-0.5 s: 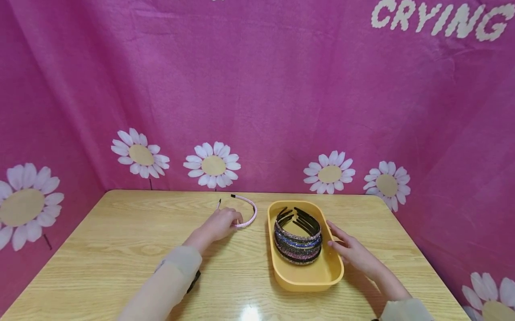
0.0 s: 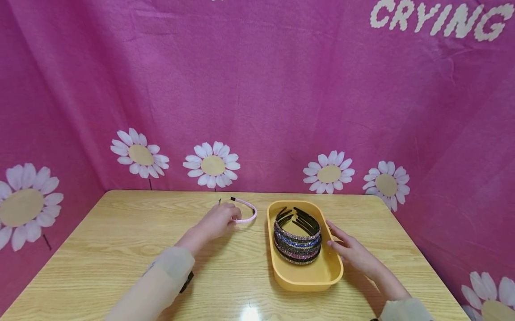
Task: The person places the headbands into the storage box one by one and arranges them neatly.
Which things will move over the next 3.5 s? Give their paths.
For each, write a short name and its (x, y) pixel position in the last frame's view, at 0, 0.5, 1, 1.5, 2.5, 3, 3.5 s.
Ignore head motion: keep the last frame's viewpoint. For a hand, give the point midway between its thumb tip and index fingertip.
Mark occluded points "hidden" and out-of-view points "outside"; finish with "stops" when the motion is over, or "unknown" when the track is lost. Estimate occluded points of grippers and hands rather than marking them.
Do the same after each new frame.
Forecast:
light pink headband: (241, 210) (240, 210) (242, 202) (254, 195) (295, 207) (302, 213) (304, 220)
left hand: (241, 219) (239, 215) (240, 209) (250, 205) (288, 220) (296, 225) (297, 229)

